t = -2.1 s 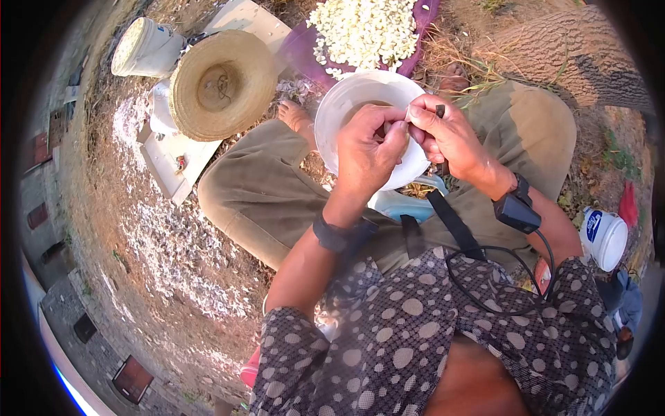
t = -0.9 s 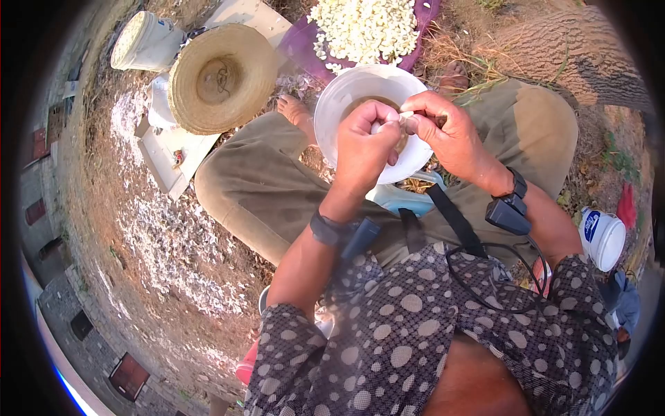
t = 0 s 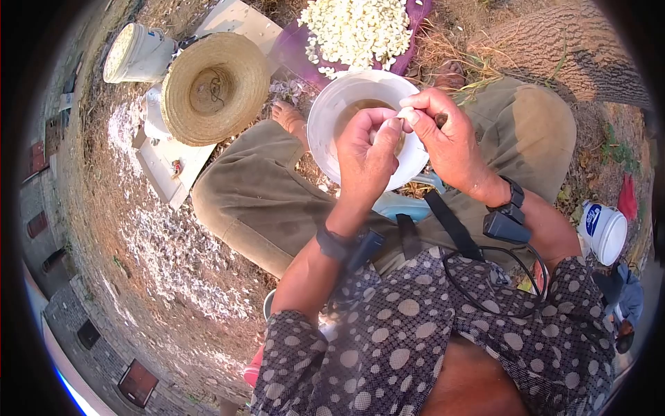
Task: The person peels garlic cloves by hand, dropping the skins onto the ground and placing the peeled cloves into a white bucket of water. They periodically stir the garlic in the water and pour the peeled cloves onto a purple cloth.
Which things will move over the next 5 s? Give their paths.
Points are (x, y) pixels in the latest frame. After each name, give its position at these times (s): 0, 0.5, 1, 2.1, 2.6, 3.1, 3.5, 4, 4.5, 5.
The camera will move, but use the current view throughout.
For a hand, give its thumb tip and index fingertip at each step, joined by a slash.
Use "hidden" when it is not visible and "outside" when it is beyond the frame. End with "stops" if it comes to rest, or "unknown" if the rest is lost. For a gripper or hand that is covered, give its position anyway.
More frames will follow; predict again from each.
small dark-handled knife: (441, 120) (433, 121) (420, 134) (432, 112) (424, 135) (412, 134) (392, 140) (401, 137) (416, 17) (496, 91)
garlic clove: (405, 113) (396, 122) (391, 121) (399, 130) (390, 144) (374, 139) (367, 133) (371, 135) (386, 18) hidden
left hand: (393, 120)/(398, 121) (385, 124)/(388, 125) (381, 124)/(382, 125) (368, 139)/(368, 136) (296, 140)/(294, 135) (239, 140)/(229, 138) (367, 131)/(366, 131) (349, 118)/(362, 129) (285, 120)/(289, 118) (330, 126)/(331, 115)
right hand: (411, 113)/(406, 109) (403, 123)/(396, 118) (403, 128)/(401, 115) (404, 127)/(392, 125) (395, 144)/(387, 139) (384, 144)/(374, 135) (379, 140)/(371, 127) (377, 140)/(379, 129) (386, 22)/(389, 12) (463, 79)/(457, 74)

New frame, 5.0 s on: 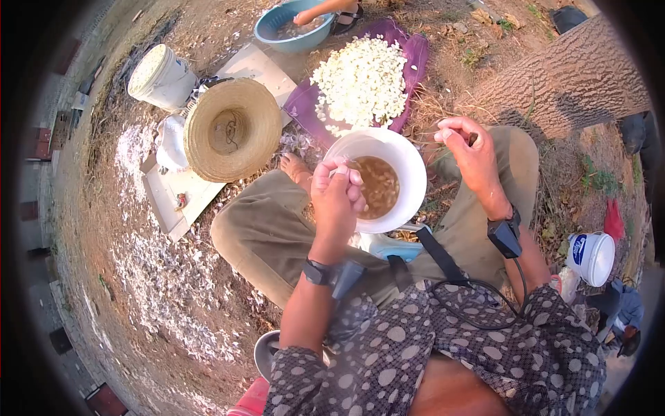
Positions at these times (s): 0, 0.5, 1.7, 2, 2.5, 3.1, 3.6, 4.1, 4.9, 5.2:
small dark-handled knife: (471, 138) (439, 207) (451, 195) (440, 209) (427, 208) (432, 204) (429, 214) (430, 207) (422, 210) (423, 104)
garlic clove: hidden (396, 190) (419, 194) (413, 203) (402, 201) (397, 203) (398, 203) (400, 208) (402, 174) (398, 78)
left hand: (344, 169)/(345, 161) (370, 182)/(392, 169) (408, 209)/(409, 199) (405, 212)/(405, 208) (394, 204)/(392, 204) (382, 209)/(385, 204) (387, 202)/(388, 205) (392, 206)/(390, 211) (294, 198)/(300, 199) (220, 189)/(226, 185)
right hand: (446, 132)/(441, 128) (420, 202)/(417, 185) (425, 191)/(413, 188) (416, 200)/(408, 194) (401, 200)/(395, 193) (402, 204)/(398, 198) (406, 206)/(402, 200) (400, 212)/(397, 201) (413, 170)/(407, 174) (403, 74)/(403, 77)

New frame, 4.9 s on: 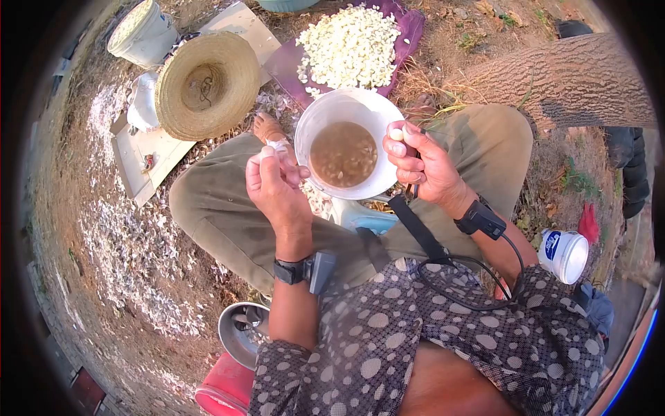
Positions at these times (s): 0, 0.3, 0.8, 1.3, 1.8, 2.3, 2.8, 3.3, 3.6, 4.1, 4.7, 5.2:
small dark-handled knife: (414, 175) (423, 67) (498, 108) (526, 130) (521, 128) (479, 120) (436, 121) (388, 124) (390, 121) (394, 132) hidden hidden
garlic clove: (396, 133) (401, 37) hidden hidden hidden hidden hidden hidden hidden hidden hidden hidden
handful of unpeeled garlic cloves: hidden hidden hidden hidden (365, 172) (364, 138) (361, 147) (358, 158) (356, 158) (357, 160) (348, 140) (358, 151)
garlic clove: hidden hidden hidden hidden hidden hidden (363, 140) (365, 128) (367, 133) (364, 129) (384, 26) hidden
left hand: (269, 149)/(276, 152) (186, 139)/(194, 136) (317, 125)/(310, 123) (335, 173)/(334, 170) (367, 177)/(368, 176) (348, 111)/(371, 121) (339, 122)/(370, 126) (355, 128)/(361, 126) (356, 128)/(360, 129) (350, 124)/(358, 130) (316, 121)/(350, 116) (343, 132)/(362, 126)
right hand: (408, 130)/(402, 133) (406, 34)/(406, 37) (485, 80)/(478, 77) (520, 121)/(512, 120) (520, 113)/(510, 109) (458, 117)/(454, 116) (367, 150)/(365, 137) (367, 129)/(364, 130) (367, 119)/(369, 127) (365, 134)/(371, 124) (394, 31)/(393, 28) (376, 133)/(375, 123)

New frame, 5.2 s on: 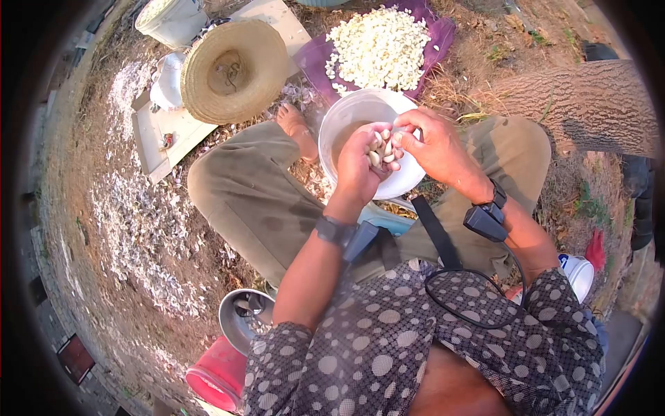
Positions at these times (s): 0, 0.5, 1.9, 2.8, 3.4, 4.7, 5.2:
small dark-handled knife: hidden (429, 147) (431, 143) (434, 146) (436, 149) (423, 154) (438, 133)
handful of unpeeled garlic cloves: (382, 150) (384, 159) (377, 146) (383, 157) (382, 154) hidden (387, 173)
garlic clove: (397, 135) (403, 135) (404, 136) (404, 154) (412, 138) (400, 142) (408, 144)
left hand: (370, 130)/(389, 127) (381, 136)/(389, 131) (397, 136)/(398, 139) (399, 147)/(399, 148) (406, 145)/(406, 142) (392, 147)/(393, 142) (397, 149)/(397, 146)
right hand: (402, 135)/(402, 125) (409, 141)/(413, 131) (410, 143)/(409, 135) (409, 158)/(413, 150) (418, 141)/(414, 132) (406, 149)/(407, 138) (417, 137)/(408, 136)

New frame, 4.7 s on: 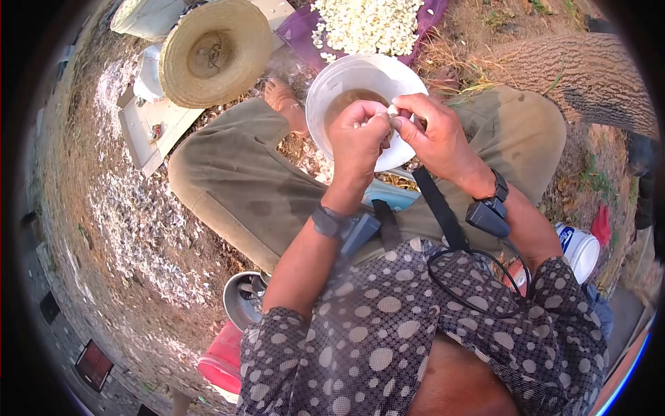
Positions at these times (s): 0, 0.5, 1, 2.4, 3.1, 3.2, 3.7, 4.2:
small dark-handled knife: (421, 123) (437, 99) (440, 89) (405, 117) (448, 2) (436, 56) (409, 121) hidden
handful of unpeeled garlic cloves: hidden (380, 146) (363, 132) (363, 119) (354, 111) (353, 110) (364, 118) (361, 115)
garlic clove: (393, 110) (403, 112) (407, 95) (386, 115) (400, 1) hidden hidden hidden
left hand: (385, 116)/(386, 111) (390, 117)/(390, 115) (360, 105)/(364, 99) (347, 98)/(358, 90) (328, 89)/(355, 83) (324, 87)/(356, 80) (320, 94)/(364, 82) (321, 94)/(367, 83)
right hand: (401, 118)/(401, 105) (413, 103)/(402, 103) (415, 96)/(405, 90) (385, 121)/(382, 108) outside (405, 49)/(402, 41) (389, 118)/(385, 108) (376, 123)/(368, 115)

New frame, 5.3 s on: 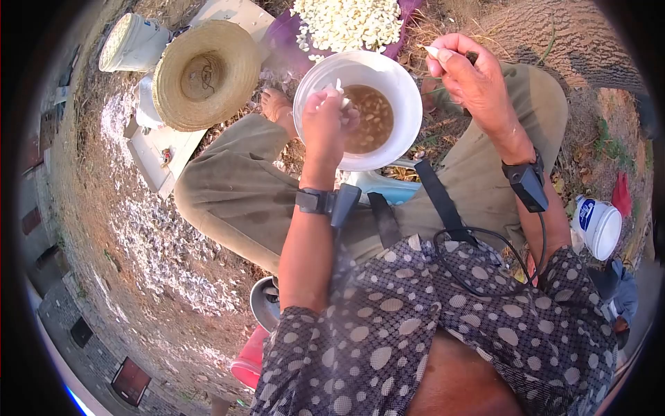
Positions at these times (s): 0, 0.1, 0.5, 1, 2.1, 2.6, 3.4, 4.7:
small dark-handled knife: (471, 59) (474, 62) (498, 61) (450, 90) (432, 114) (423, 121) (425, 140) (431, 139)
garlic clove: (432, 51) (434, 56) (460, 49) (422, 92) (406, 130) (395, 128) (397, 137) (401, 138)
left hand: (336, 94)/(339, 91) (342, 91)/(350, 90) (345, 97)/(348, 98) (409, 110)/(406, 81) (394, 133)/(399, 124) (393, 128)/(391, 119) (389, 140)/(393, 130) (395, 147)/(394, 137)
right hand: (441, 51)/(433, 56) (444, 57)/(434, 61) (473, 52)/(459, 52) (430, 88)/(422, 98) (409, 129)/(412, 134) (407, 129)/(413, 133) (408, 138)/(411, 133) (415, 141)/(414, 139)

